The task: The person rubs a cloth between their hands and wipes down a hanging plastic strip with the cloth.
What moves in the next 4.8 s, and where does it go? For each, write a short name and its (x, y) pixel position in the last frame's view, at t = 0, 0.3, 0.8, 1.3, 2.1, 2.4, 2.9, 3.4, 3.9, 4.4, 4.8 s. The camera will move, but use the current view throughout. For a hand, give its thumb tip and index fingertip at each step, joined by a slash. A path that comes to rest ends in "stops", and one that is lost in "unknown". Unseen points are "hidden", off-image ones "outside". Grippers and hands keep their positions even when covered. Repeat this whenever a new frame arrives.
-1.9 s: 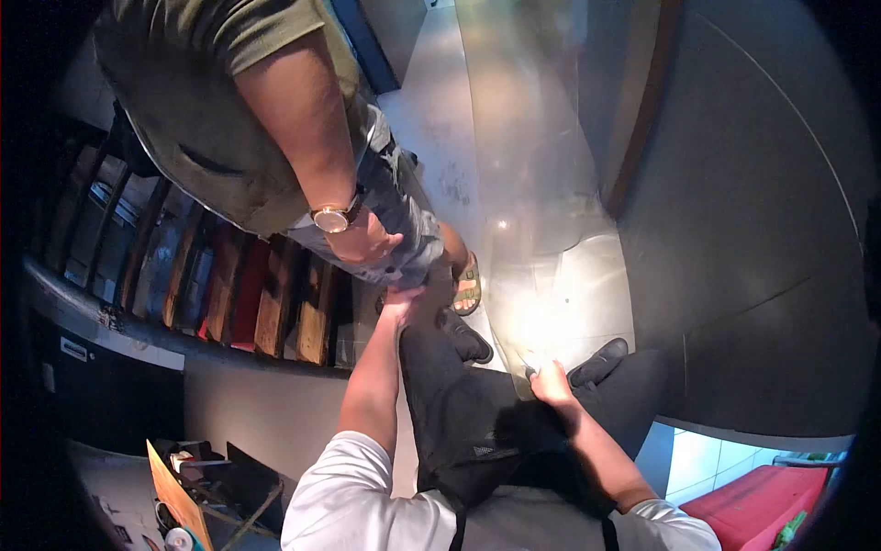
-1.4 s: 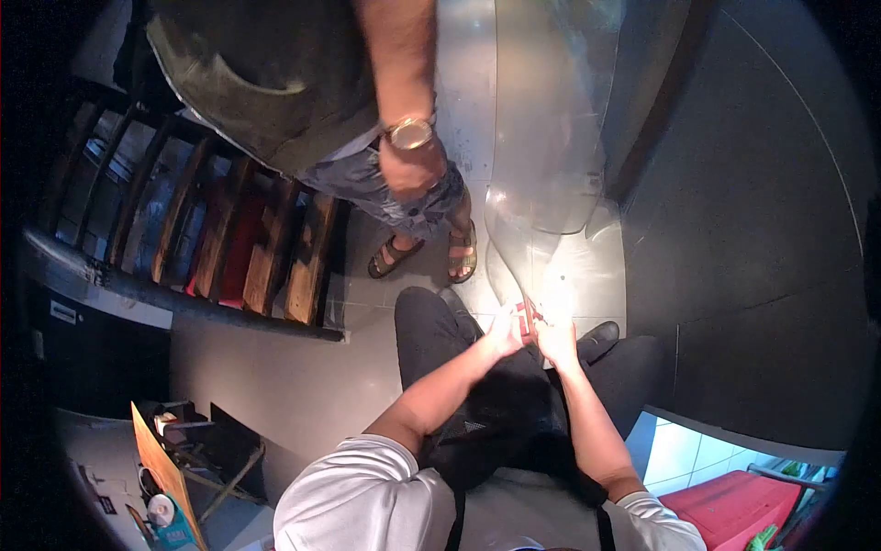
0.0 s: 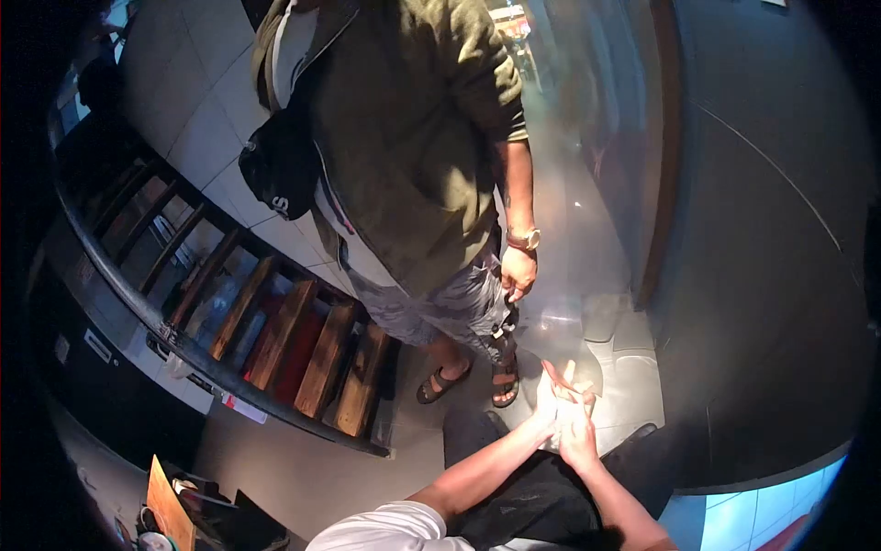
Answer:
pale green cloth: (573, 399) (585, 381) (588, 376) (613, 372) (613, 369) (616, 364) (551, 393) (588, 352) (589, 329) (566, 373) (567, 384)
clear plastic curtain strip: (564, 241) (582, 235) (574, 246) (587, 269) (577, 282) (565, 292) (547, 295) (553, 293) (552, 285) (559, 294) (552, 306)
left hand: (545, 367)/(574, 366) (559, 359)/(590, 353) (554, 362)/(592, 359) (572, 362)/(611, 362) (581, 367)/(612, 359) (571, 371)/(607, 365) (520, 360)/(571, 349) (522, 348)/(583, 334) (553, 332)/(601, 323) (546, 328)/(586, 332) (544, 340)/(584, 336)
right hand: (564, 411)/(576, 386) (574, 399)/(588, 369) (575, 392)/(588, 366) (603, 385)/(611, 362) (604, 382)/(609, 361) (609, 364)/(615, 346) (552, 394)/(552, 368) (578, 358)/(580, 339) (587, 341)/(588, 325) (574, 369)/(576, 347) (572, 385)/(571, 367)

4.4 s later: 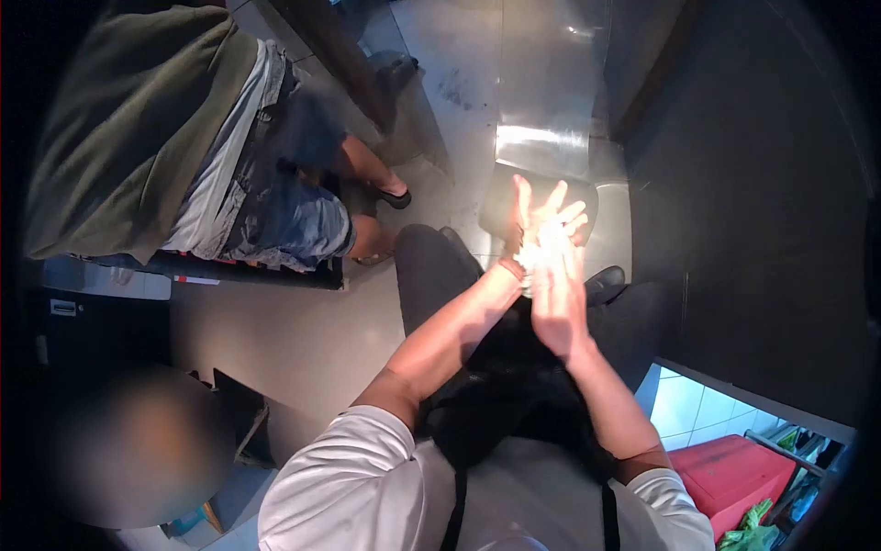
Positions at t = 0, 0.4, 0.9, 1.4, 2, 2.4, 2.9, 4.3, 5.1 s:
pale green cloth: (541, 258) (541, 276) (549, 265) (553, 251) (472, 254) (460, 249) (526, 212) (453, 304) (466, 239)
clear plastic curtain strip: (544, 135) (532, 153) (546, 190) (519, 180) (545, 170) (507, 120) (543, 138) (495, 157) (493, 114)
left hand: (518, 181)/(571, 192) (513, 201)/(570, 201) (468, 242)/(544, 219) (381, 254)/(482, 209) (401, 223)/(512, 196) (378, 199)/(490, 159) (409, 223)/(520, 184) (437, 210)/(525, 176) (426, 177)/(513, 149)
right hand: (553, 255)/(560, 220) (547, 280)/(550, 251) (542, 279)/(545, 252) (544, 270)/(557, 223) (435, 245)/(478, 198) (464, 259)/(469, 213) (505, 252)/(507, 206) (476, 325)/(475, 275) (468, 274)/(462, 228)

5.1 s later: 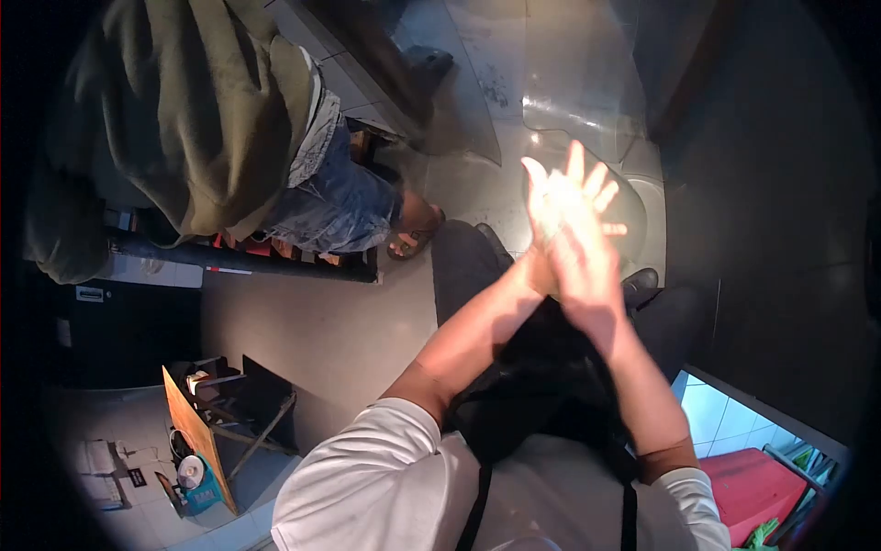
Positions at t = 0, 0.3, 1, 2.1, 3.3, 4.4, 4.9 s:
pale green cloth: (559, 209) (608, 191) (551, 277) (580, 256) (618, 232) (559, 268) (588, 236)
clear plastic curtain strip: (575, 117) (579, 126) (561, 176) (576, 168) (588, 153) (609, 170) (620, 167)
left hand: (519, 162)/(581, 146) (541, 203)/(597, 177) (519, 226)/(557, 203) (552, 226)/(591, 204) (562, 236)/(601, 215) (540, 218)/(591, 201) (538, 207)/(590, 190)
right hand: (561, 236)/(555, 201) (608, 204)/(605, 181) (557, 286)/(558, 253) (583, 277)/(588, 247) (610, 240)/(613, 217) (562, 289)/(567, 257) (573, 267)/(584, 232)

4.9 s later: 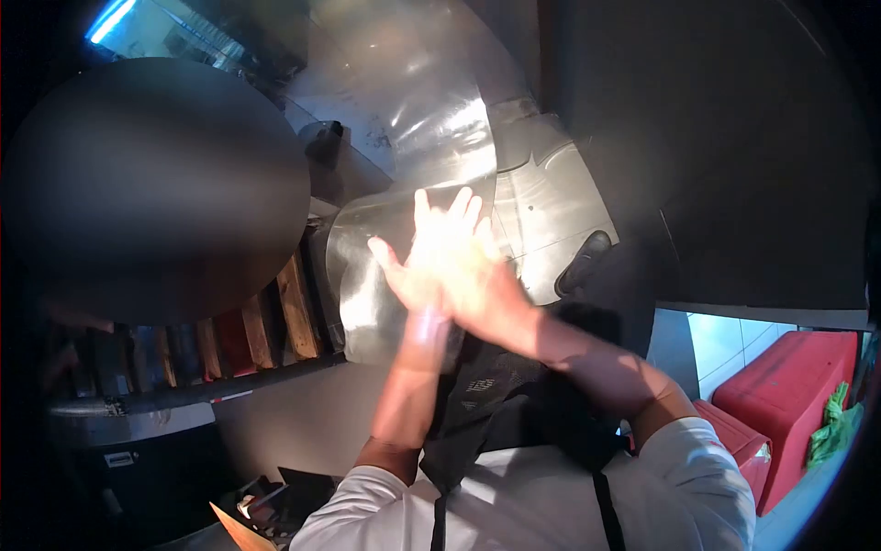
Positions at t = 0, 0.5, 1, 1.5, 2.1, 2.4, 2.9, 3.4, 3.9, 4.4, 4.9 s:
pale green cloth: (440, 240) (499, 207) (420, 224) (448, 201) (524, 222) (502, 274) (480, 248) (435, 220) (459, 188) (455, 183) (465, 187)
clear plastic curtain strip: (438, 145) (403, 141) (354, 111) (362, 92) (383, 92) (386, 105) (440, 105) (426, 112) (448, 139) (462, 130) (463, 144)
left hand: (365, 241)/(427, 188) (403, 265)/(463, 208) (350, 269)/(408, 209) (369, 253)/(432, 200) (359, 254)/(421, 195) (409, 240)/(437, 207) (452, 239)/(437, 209) (376, 245)/(442, 196) (385, 235)/(457, 183) (378, 225)/(449, 175) (378, 229)/(457, 180)
right hand: (442, 283)/(430, 240) (487, 216)/(482, 193) (414, 244)/(402, 216) (441, 222)/(430, 197) (529, 199)/(511, 193) (515, 237)/(492, 237) (486, 250)/(482, 243) (424, 251)/(422, 210) (421, 249)/(435, 198) (456, 209)/(448, 187) (443, 229)/(437, 208)

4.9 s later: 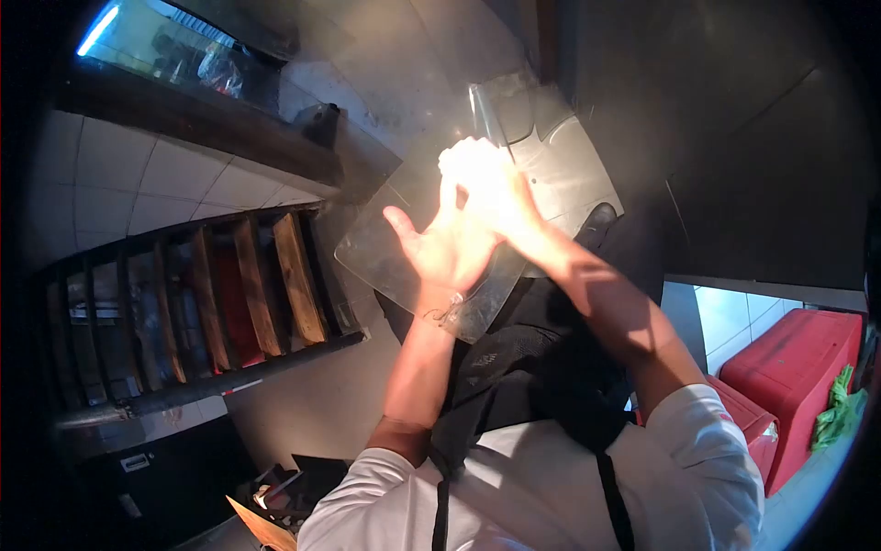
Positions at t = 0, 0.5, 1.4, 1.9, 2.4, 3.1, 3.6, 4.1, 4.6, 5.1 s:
pale green cloth: (465, 163) (419, 226) (399, 244) (417, 198) (397, 159) (392, 213) (386, 138) (374, 175) (385, 202) (393, 173)
clear plastic curtain strip: (461, 121) (482, 125) (462, 147) (480, 148) (483, 144) (454, 147) (470, 152) (471, 139) stops
left hand: (381, 208)/(457, 156) (390, 205)/(461, 159) (325, 252)/(365, 168) (359, 220)/(409, 152) (372, 204)/(422, 150) (335, 211)/(383, 149) (395, 225)/(424, 163) (392, 241)/(418, 164) (394, 247)/(422, 178) (406, 240)/(435, 168)
right hand: (445, 205)/(438, 184) (419, 222)/(439, 181) (418, 263)/(392, 229) (415, 223)/(397, 200) (398, 202)/(388, 172) (402, 247)/(383, 206) (374, 148)/(386, 145) (389, 195)/(377, 160) (397, 203)/(383, 171) (400, 175)/(395, 152)

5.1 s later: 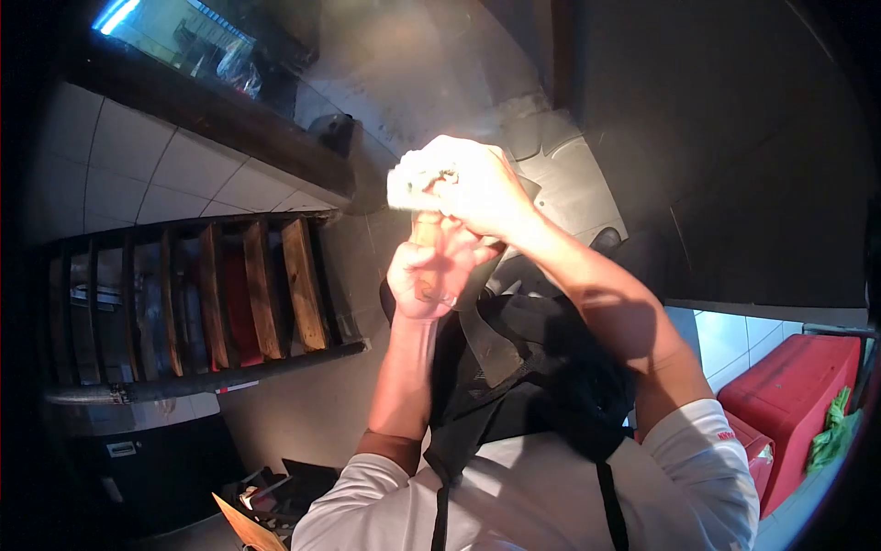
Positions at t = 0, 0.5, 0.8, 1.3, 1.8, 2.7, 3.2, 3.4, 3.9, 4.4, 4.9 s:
pale green cloth: (416, 185) (435, 153) (527, 53) (435, 130) (402, 161) (433, 190) (442, 212) (479, 180) (446, 183) (469, 101) (464, 204)
clear plastic curtain strip: (489, 152) (501, 148) (478, 165) (467, 173) (468, 151) (464, 147) (399, 91) (407, 76) (440, 74) (437, 115) (436, 98)
left hand: (424, 249)/(454, 183) (439, 246)/(466, 176) (409, 253)/(437, 163) (398, 246)/(423, 157) (383, 220)/(412, 157) (376, 194)/(439, 159) (392, 175)/(459, 188) (429, 281)/(479, 208) (480, 240)/(491, 197) (502, 266)/(487, 187) (478, 223)/(466, 172)
right hand: (422, 186)/(418, 164) (438, 161)/(438, 150) (526, 47)/(501, 49) (441, 153)/(448, 97) (418, 213)/(397, 158) (431, 237)/(427, 197) (418, 240)/(424, 217) (443, 188)/(452, 184) (427, 207)/(436, 175) (462, 80)/(459, 71) (466, 225)/(455, 172)

